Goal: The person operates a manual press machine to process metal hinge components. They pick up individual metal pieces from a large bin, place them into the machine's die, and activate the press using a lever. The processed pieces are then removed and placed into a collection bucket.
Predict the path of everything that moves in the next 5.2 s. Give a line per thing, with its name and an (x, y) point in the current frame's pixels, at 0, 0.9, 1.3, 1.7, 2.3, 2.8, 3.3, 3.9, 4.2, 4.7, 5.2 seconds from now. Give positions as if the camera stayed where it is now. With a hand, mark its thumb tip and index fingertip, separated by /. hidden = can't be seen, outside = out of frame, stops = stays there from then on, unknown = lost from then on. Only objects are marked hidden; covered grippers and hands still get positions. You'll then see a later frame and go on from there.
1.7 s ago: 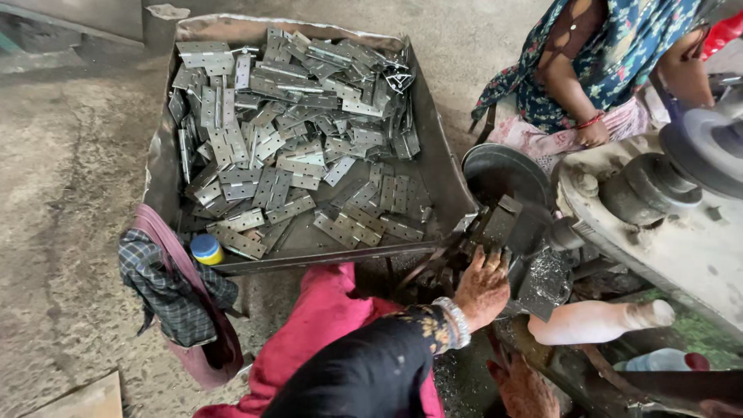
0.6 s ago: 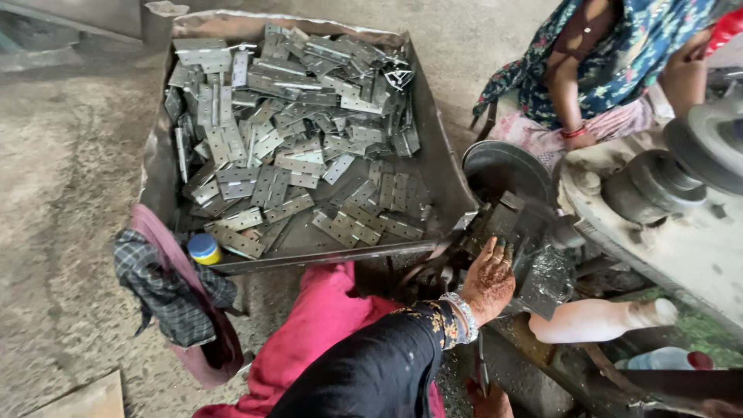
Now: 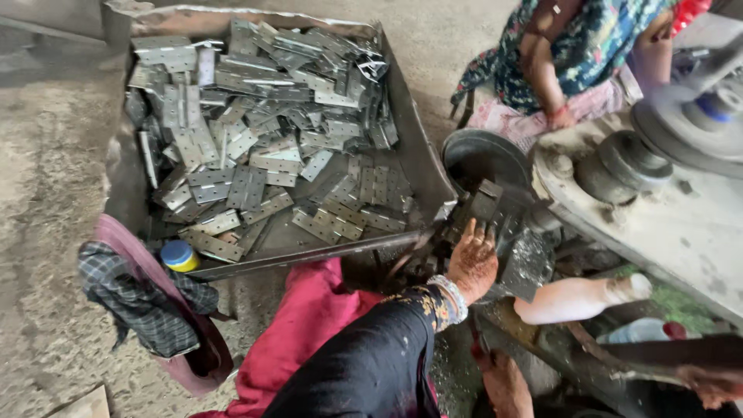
metal press lever: (477, 337) (483, 347) (494, 335) (493, 325) (501, 336) (485, 353) (476, 353) (484, 348) stops
steel hinge: hidden hidden (370, 185) (367, 187) (507, 230) (504, 228) (504, 227) (507, 225) (507, 224) (506, 217) (512, 213)
left hand: (490, 257)/(488, 241) (482, 254)/(484, 241) (383, 193)/(382, 189) (379, 194)/(377, 185) (501, 272)/(504, 252) (501, 282)/(495, 258) (497, 274)/(497, 257) (499, 270)/(503, 250) (500, 268)/(500, 251) (502, 263)/(502, 245) (503, 263)/(507, 243)
right hand: (477, 357)/(486, 364) (489, 357)/(502, 350) (515, 330)/(523, 326) (513, 328)/(521, 323) (507, 338)/(525, 334) (479, 357)/(497, 360) (475, 366)/(480, 378) (484, 359)/(486, 370) (482, 352)/(489, 361) (475, 359)/(482, 375) (488, 356)/(488, 375)

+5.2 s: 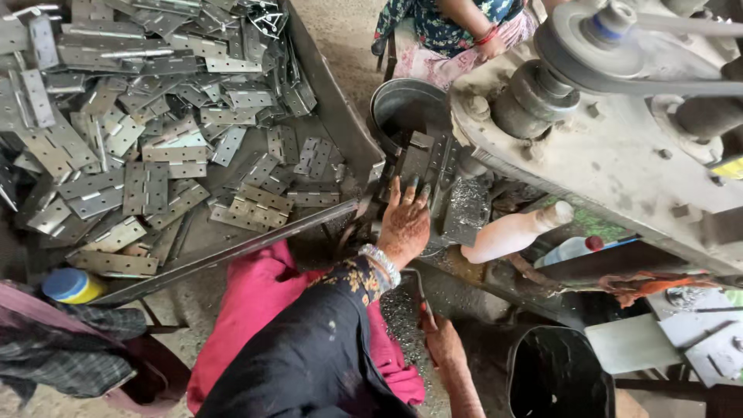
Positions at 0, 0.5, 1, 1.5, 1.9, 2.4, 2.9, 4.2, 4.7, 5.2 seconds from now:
metal press lever: (424, 305) (426, 304) (440, 310) (446, 296) (431, 287) (419, 316) (428, 312) (434, 285) (441, 287) (431, 280)
steel hinge: (425, 172) (423, 180) (425, 201) (448, 206) (420, 208) (422, 199) (428, 192) hidden hidden hidden
steel hinge: (315, 158) (315, 158) (315, 158) (315, 158) (315, 158) (315, 158) (315, 158) (287, 151) (290, 136) (268, 130)
left hand: (425, 222)/(426, 202) (427, 213)/(425, 194) (426, 232)/(426, 208) (453, 231)/(449, 230) (422, 245)/(417, 234) (429, 233)/(425, 219) (432, 222)/(429, 205) (312, 171)/(307, 159) (316, 158)/(306, 144) (306, 160)/(290, 145)
right hand: (427, 311)/(431, 327) (431, 315)/(431, 331) (447, 292)/(466, 286) (451, 287)/(461, 285) (431, 289)/(446, 288) (416, 330)/(427, 332) (424, 325)/(433, 332) (453, 275)/(463, 269) (466, 281)/(472, 275) (452, 266)/(466, 258)

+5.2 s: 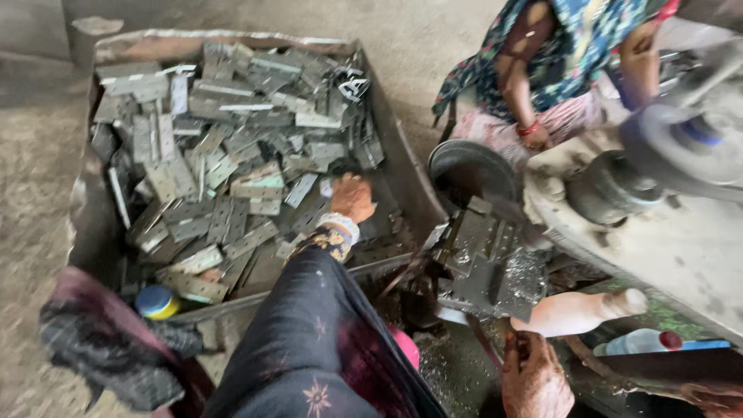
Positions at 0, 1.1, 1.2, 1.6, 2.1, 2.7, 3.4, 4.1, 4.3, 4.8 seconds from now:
metal press lever: (486, 346) (487, 349) (487, 357) (470, 378) (478, 377) (474, 369) (472, 381) (490, 362) (485, 359) (465, 388)
steel hinge: (347, 176) (486, 253) (489, 255) (492, 238) (488, 243) (488, 241) (496, 237) (492, 269) (473, 281) (482, 264)
left hand: (374, 206)/(361, 190) (480, 311)/(485, 287) (482, 312)/(483, 282) (487, 288)/(481, 268) (488, 284)/(488, 261) (484, 279)/(490, 257) (491, 266)/(490, 247) (494, 290)/(488, 288) (480, 315)/(472, 297) (483, 295)/(478, 279)
right hand: (511, 336)/(526, 330) (498, 352)/(512, 342) (492, 357)/(508, 345) (466, 382)/(480, 391) (473, 383)/(480, 394) (475, 381)/(485, 393) (461, 391)/(476, 399) (502, 365)/(510, 359) (490, 365)/(511, 359) (459, 398)/(470, 403)

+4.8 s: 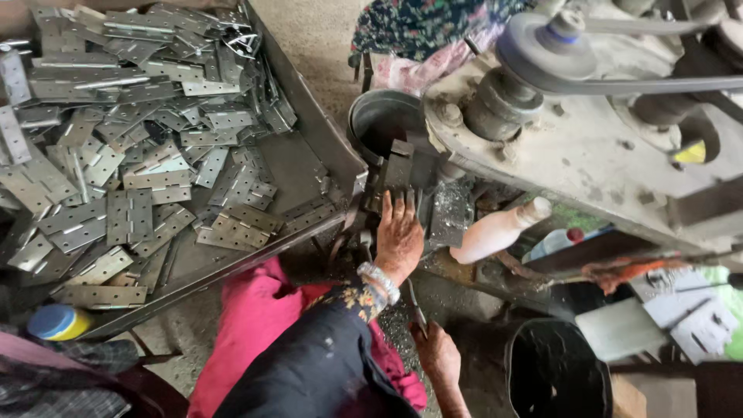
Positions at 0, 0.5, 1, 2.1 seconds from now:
metal press lever: (419, 315) (426, 306) (426, 312) (445, 295)
left hand: (419, 228)/(412, 213) (421, 227)/(415, 211) (417, 220)/(416, 202) (320, 200)/(309, 191)
right hand: (415, 325)/(425, 326) (422, 319)/(433, 322) (424, 320)/(432, 326) (464, 287)/(471, 279)

